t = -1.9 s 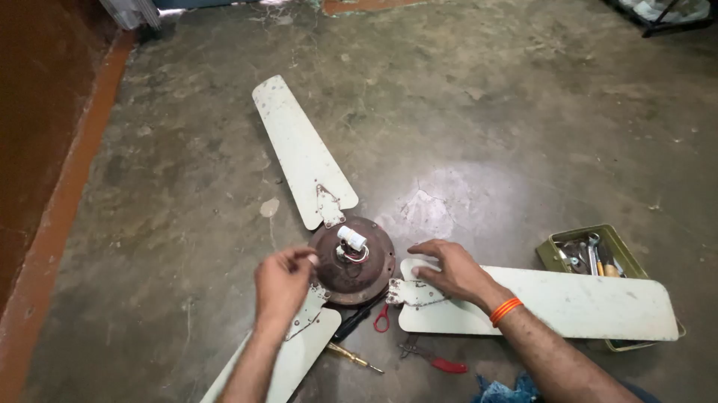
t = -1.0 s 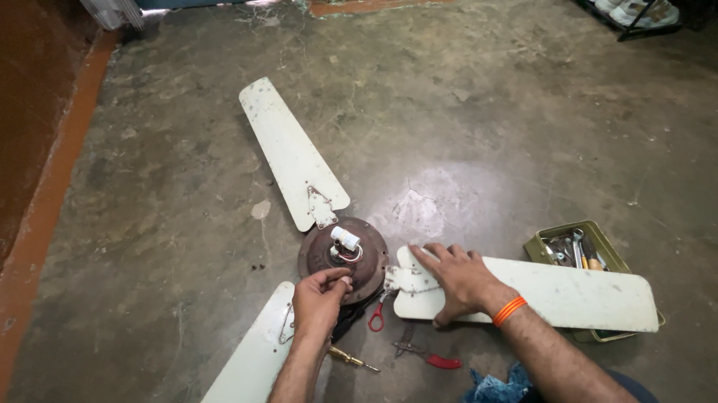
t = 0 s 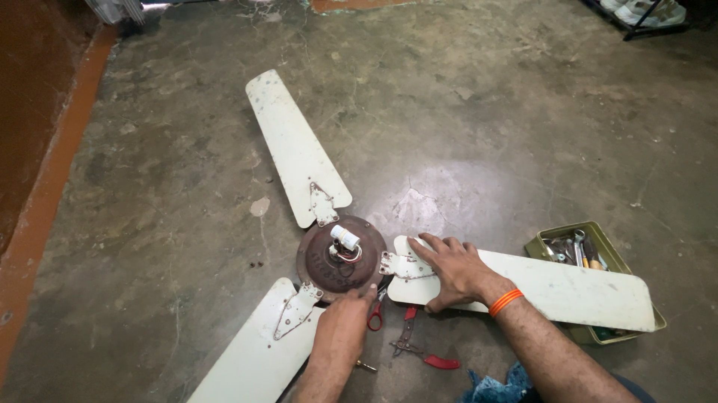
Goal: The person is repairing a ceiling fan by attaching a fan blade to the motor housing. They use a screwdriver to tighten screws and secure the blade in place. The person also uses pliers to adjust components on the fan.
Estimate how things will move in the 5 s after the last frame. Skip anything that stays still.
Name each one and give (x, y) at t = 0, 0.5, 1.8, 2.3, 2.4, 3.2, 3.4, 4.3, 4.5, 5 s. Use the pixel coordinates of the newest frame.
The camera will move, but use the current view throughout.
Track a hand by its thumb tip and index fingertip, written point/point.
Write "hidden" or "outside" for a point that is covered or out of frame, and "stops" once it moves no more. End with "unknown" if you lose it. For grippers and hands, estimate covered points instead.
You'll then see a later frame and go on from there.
white fan blade with bracket: (523, 287) (523, 298) (517, 307) (515, 308) stops
left hand: (354, 314)/(371, 284) (349, 314)/(366, 295) (378, 272)/(379, 264) (375, 271)/(372, 267) (379, 272)/(375, 266) (389, 299)/(392, 309) stops
right hand: (434, 315)/(412, 241) (433, 325)/(410, 247) (395, 264)/(388, 248) (385, 268)/(383, 269) (387, 266)/(386, 267) (383, 253)/(387, 248) (381, 253)/(385, 248) (385, 258)/(381, 254) stops

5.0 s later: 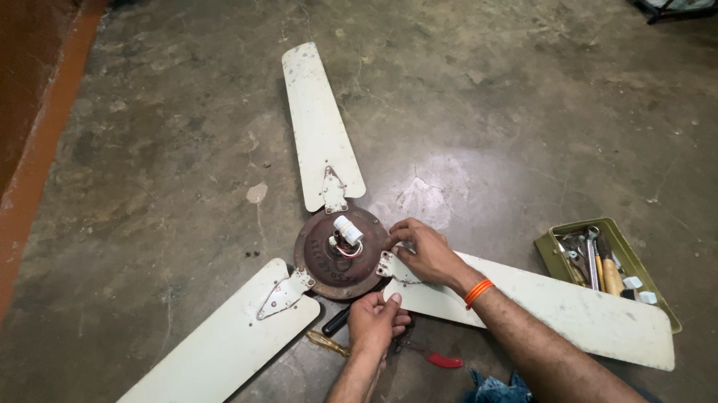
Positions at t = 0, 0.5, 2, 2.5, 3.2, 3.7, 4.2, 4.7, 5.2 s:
right hand: (396, 252)/(389, 248) (396, 252)/(389, 249) (402, 293)/(389, 251) (401, 296)/(390, 254) (405, 300)/(391, 252) (442, 328)/(409, 236) stops

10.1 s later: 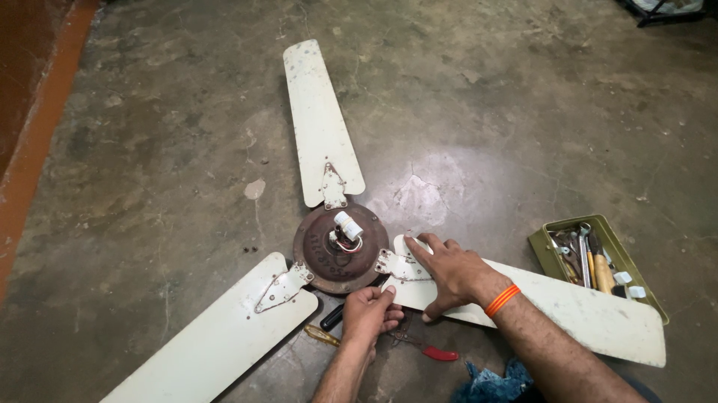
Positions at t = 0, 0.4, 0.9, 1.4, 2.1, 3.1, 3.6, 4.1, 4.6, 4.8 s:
small dark screw and nut: (250, 250) (250, 250) (250, 250) (250, 250) (250, 250) (251, 249) (287, 217) (373, 256) hidden hidden
left hand: (390, 288)/(394, 297) (390, 288)/(393, 298) (390, 288)/(393, 296) (391, 289)/(392, 298) (382, 288)/(369, 307) (241, 251)/(249, 240) (284, 222)/(283, 214) (370, 259)/(373, 249) (387, 268)/(373, 284) (396, 287)/(392, 305)
right hand: (433, 325)/(410, 238) (433, 324)/(412, 237) (432, 325)/(411, 237) (432, 326)/(408, 233) (405, 306)/(391, 227) (370, 263)/(365, 238) (395, 214)/(382, 209) (378, 251)/(362, 255) (404, 233)/(394, 234) (427, 211)/(418, 215)

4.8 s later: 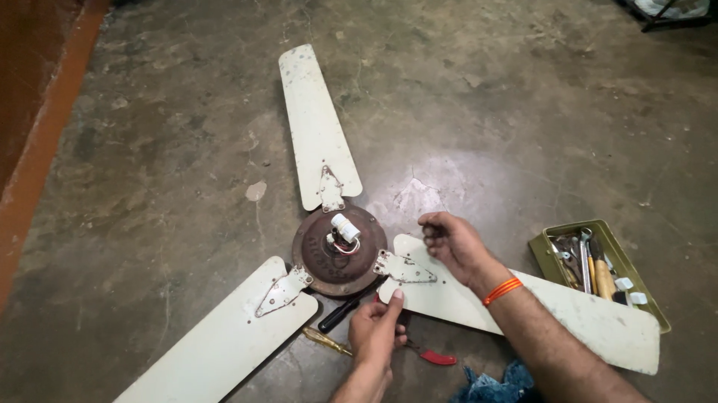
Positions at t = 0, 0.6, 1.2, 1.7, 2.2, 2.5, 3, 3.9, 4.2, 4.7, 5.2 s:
left hand: (398, 292)/(395, 310) (394, 292)/(405, 293) (394, 292)/(407, 294) (394, 292)/(407, 295) (394, 292)/(407, 294) (393, 293)/(406, 295) (393, 292)/(406, 296) (359, 283)/(379, 287) (357, 284)/(376, 289) (356, 282)/(377, 289) (386, 290)/(389, 286)
right hand: (430, 216)/(421, 221) (423, 246)/(432, 244) stops

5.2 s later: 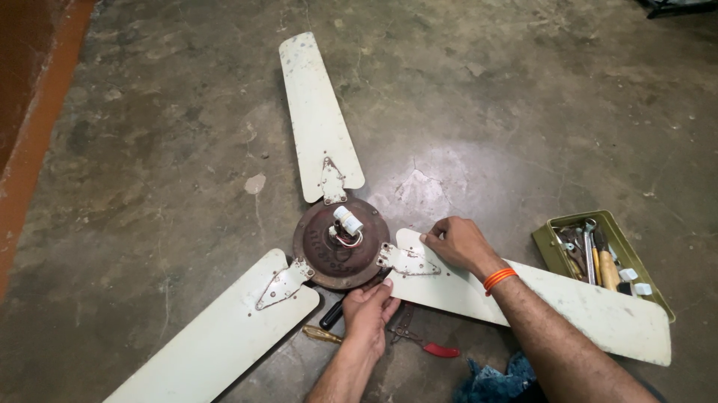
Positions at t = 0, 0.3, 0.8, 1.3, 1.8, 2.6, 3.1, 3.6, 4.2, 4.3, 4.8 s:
right hand: (424, 238)/(434, 238) (423, 239)/(434, 238) (423, 238)/(434, 238) (424, 238)/(434, 237) (436, 222)/(432, 220) (403, 233)/(402, 234) (432, 241)/(441, 238) (432, 243)/(443, 242) (432, 243)/(441, 242) (432, 242)/(440, 239) (420, 225)/(409, 209)

